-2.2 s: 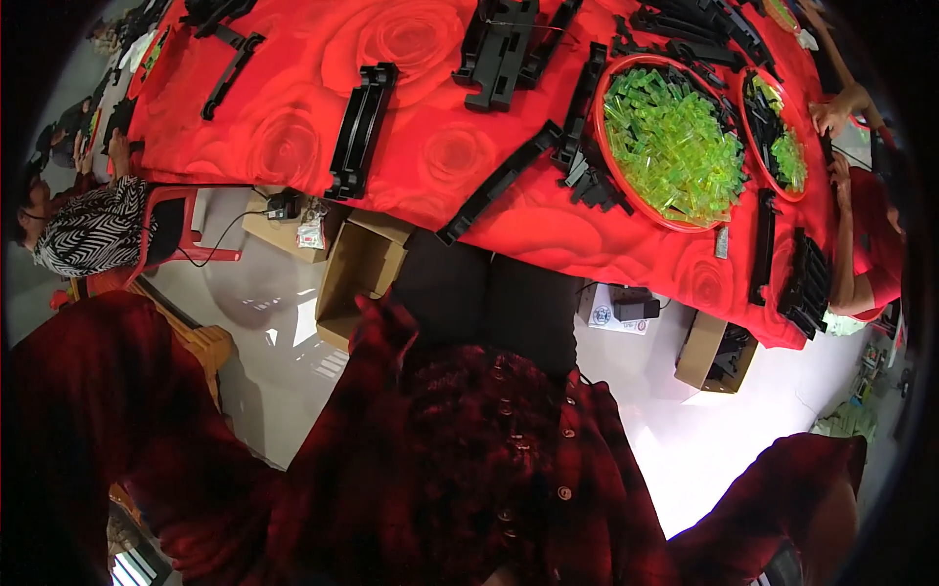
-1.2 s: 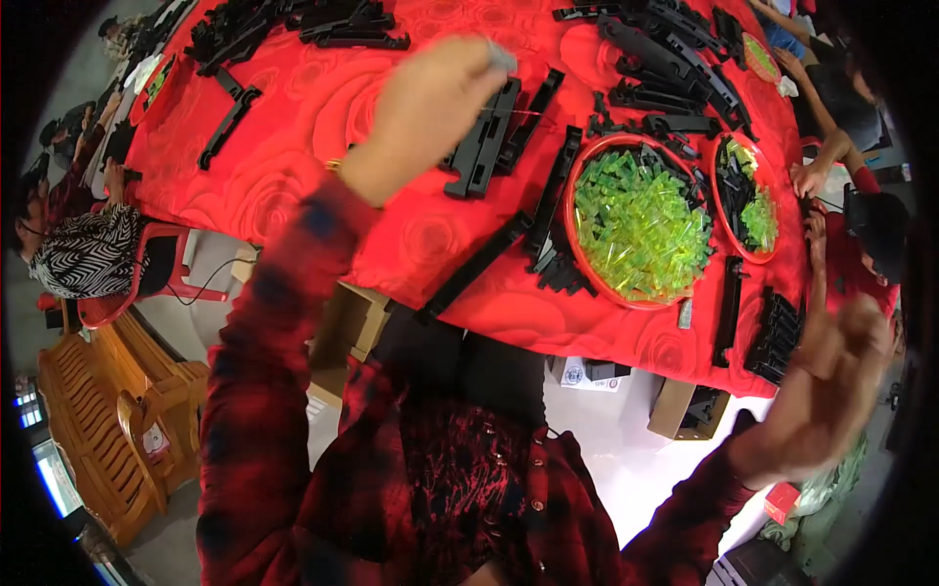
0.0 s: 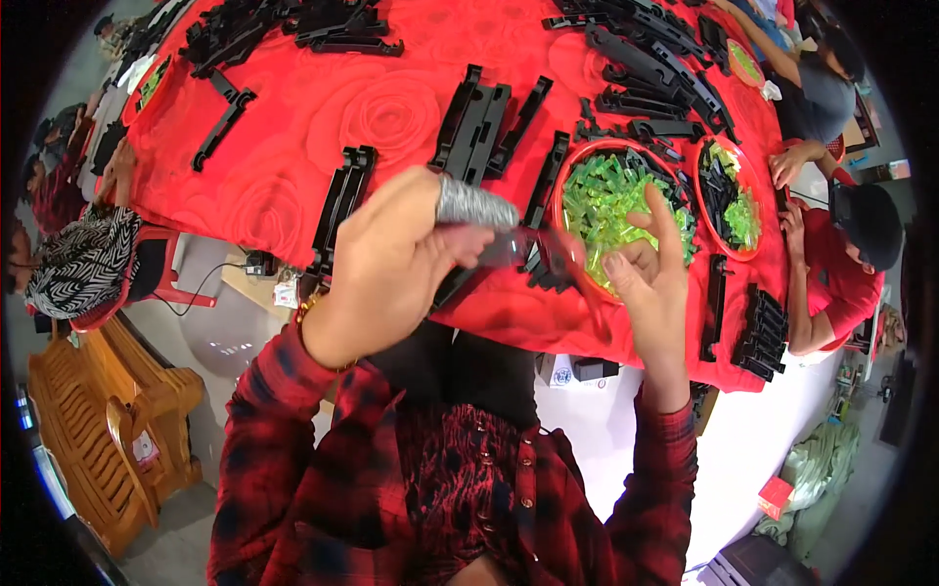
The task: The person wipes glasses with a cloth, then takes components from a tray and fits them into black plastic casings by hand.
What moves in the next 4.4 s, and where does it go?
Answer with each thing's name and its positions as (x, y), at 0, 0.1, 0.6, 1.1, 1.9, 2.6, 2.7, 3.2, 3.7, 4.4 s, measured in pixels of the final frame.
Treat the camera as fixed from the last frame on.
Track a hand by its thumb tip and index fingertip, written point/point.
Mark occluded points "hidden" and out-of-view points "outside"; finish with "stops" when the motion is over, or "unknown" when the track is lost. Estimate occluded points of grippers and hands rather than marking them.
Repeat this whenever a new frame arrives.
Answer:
red-framed glasses: (537, 246) (544, 290) (525, 486) (579, 563) hidden hidden hidden hidden hidden hidden
long black plastic casing: (458, 281) (458, 281) (458, 281) (458, 281) (458, 281) (458, 281) (458, 281) (461, 258) (464, 298) (475, 268)
left hand: (471, 234)/(487, 216) (459, 283)/(473, 267) (370, 557)/(333, 483) outside/(290, 585) outside (282, 547)/(294, 547) (383, 389)/(379, 359) (451, 288)/(437, 253) (433, 300)/(447, 260) (463, 299)/(491, 287)
right hand: (616, 251)/(615, 226) (623, 283)/(611, 268) (637, 508)/(654, 489) (713, 558)/(758, 510) unknown

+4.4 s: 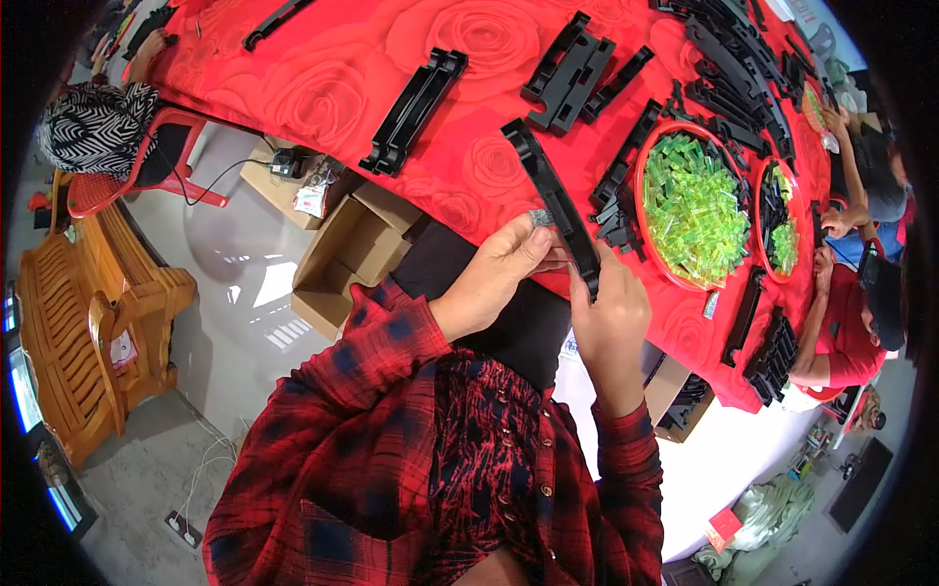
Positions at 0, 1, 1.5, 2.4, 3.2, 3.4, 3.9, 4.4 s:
long black plastic casing: (556, 202) (573, 279) (574, 265) (563, 285) (566, 277) (565, 276) (559, 272) (559, 280)
left hand: (540, 230)/(565, 227) (549, 294)/(542, 285) (548, 288)/(554, 280) (550, 269)/(582, 273) (557, 286)/(558, 284) (557, 286)/(555, 283) (556, 279)/(555, 279) (552, 290)/(551, 284)
right hand: (578, 279)/(602, 243) (642, 273)/(620, 208) (637, 217)/(630, 181) (628, 214)/(612, 192) (616, 221)/(603, 201) (619, 225)/(604, 200) (616, 229)/(607, 200) (614, 251)/(605, 217)

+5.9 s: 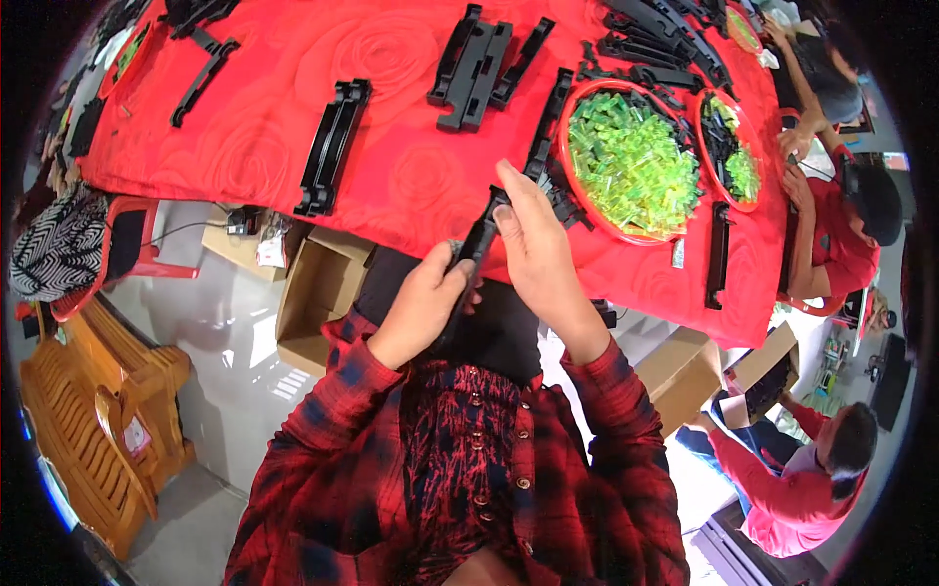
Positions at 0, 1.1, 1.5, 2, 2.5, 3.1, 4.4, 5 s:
long black plastic casing: (469, 258) (460, 221) (461, 223) (459, 218) (461, 219) (464, 219) (446, 224) (452, 223)
small green plastic piece: hidden hidden hidden hidden hidden hidden (596, 225) (480, 212)
left hand: (469, 262)/(472, 263) (457, 220)/(443, 208) (456, 226)/(447, 206) (458, 226)/(444, 211) (458, 226)/(444, 212) (459, 226)/(444, 211) (437, 229)/(452, 214) (442, 242)/(431, 208)
right hand: (511, 206)/(509, 175) (584, 180)/(589, 168) (492, 201)/(490, 192) (490, 206)/(479, 201) (492, 206)/(480, 200) (487, 219)/(476, 202) (609, 231)/(605, 218) (496, 212)/(496, 203)

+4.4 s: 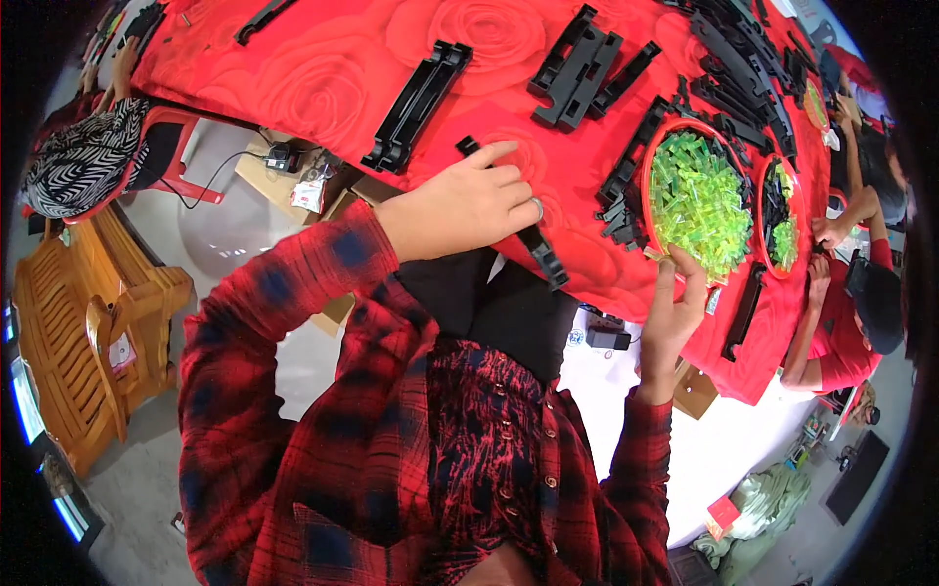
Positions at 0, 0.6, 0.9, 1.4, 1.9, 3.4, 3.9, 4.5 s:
long black plastic casing: (516, 217) (520, 216) (513, 216) (513, 217) (507, 213) (562, 270) (557, 273) (547, 281)
small green plastic piece: (654, 255) (551, 214) (539, 212) (537, 214) hidden hidden hidden hidden
left hand: (506, 219)/(524, 208) (503, 233)/(502, 196) (497, 231)/(487, 207) (498, 231)/(488, 209) (495, 232)/(478, 206) (558, 278)/(539, 278) (555, 276)/(550, 282) (533, 247)/(568, 290)
right hand: (664, 264)/(664, 251) (566, 217)/(570, 209) (551, 217)/(554, 209) (551, 217)/(552, 211) (653, 213)/(655, 207) (612, 218)/(608, 189) (614, 228)/(606, 200) (613, 214)/(599, 194)

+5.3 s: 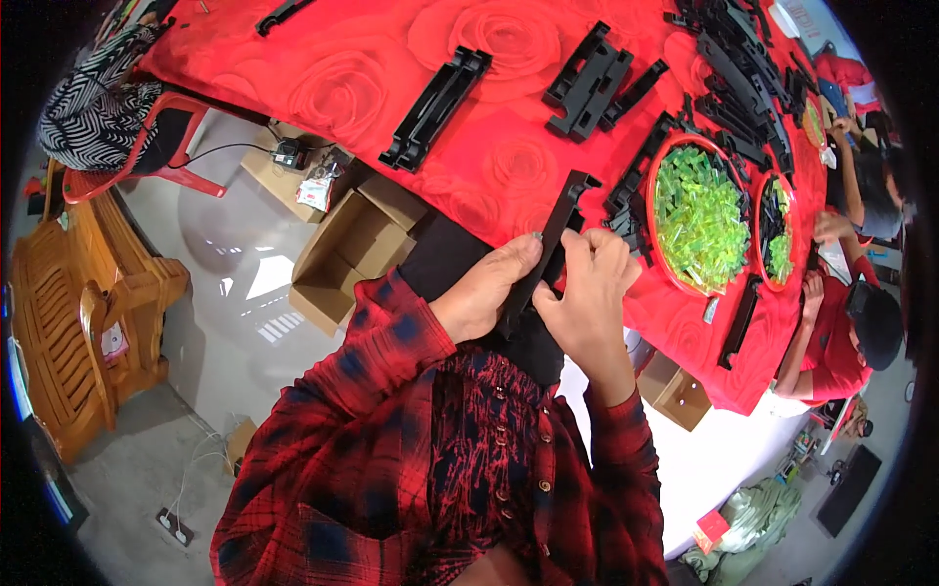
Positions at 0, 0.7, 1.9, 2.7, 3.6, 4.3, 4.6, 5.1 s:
long black plastic casing: (546, 253) (508, 225) (549, 237) (564, 216) (579, 216) stops
bunch of black plastic casings: (436, 108) (436, 108) (436, 108) (424, 107) (374, 256) (366, 244) (363, 239) (356, 229)
left hand: (533, 239)/(557, 247) (486, 206)/(524, 218) (539, 219)/(544, 241) (437, 132)/(406, 94) (376, 264)/(368, 251) (361, 236)/(351, 232) (375, 228)/(368, 224) (355, 234)/(351, 230)
right hand: (548, 281)/(567, 237) (603, 251)/(603, 236) (570, 224)/(576, 241) (587, 195)/(595, 215) (652, 296)/(641, 295) (650, 340)/(640, 339) (640, 324)/(632, 326) (556, 252)/(612, 235)

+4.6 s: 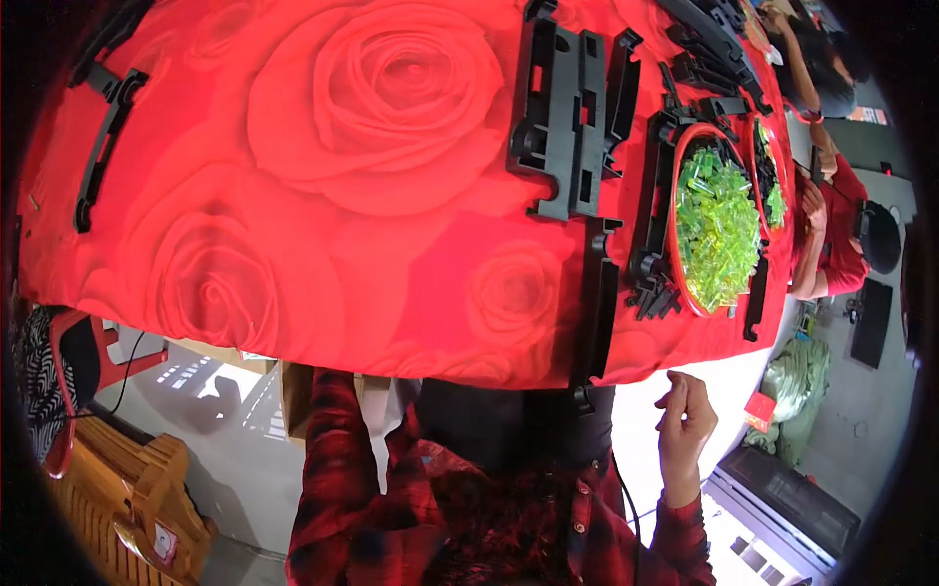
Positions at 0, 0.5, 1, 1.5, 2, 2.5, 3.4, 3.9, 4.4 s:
long black plastic casing: (597, 311) (593, 305) (594, 316) (559, 318) (566, 334) (575, 325) (582, 344) (581, 347) (594, 361)
left hand: (328, 323)/(319, 321) (319, 365)/(312, 360) (567, 356)/(552, 317) (546, 319)/(570, 298) (556, 326)/(585, 316) (556, 327)/(579, 311) (563, 329)/(583, 330) (563, 329)/(582, 330) (575, 348)/(591, 335)
right hand: (682, 379)/(671, 376) (582, 364)/(636, 310) (576, 364)/(641, 295) (614, 367)/(614, 338) (631, 357)/(634, 345) (638, 342)/(637, 330) (614, 333)/(610, 323) (608, 337)/(614, 328) (608, 375)/(614, 367)

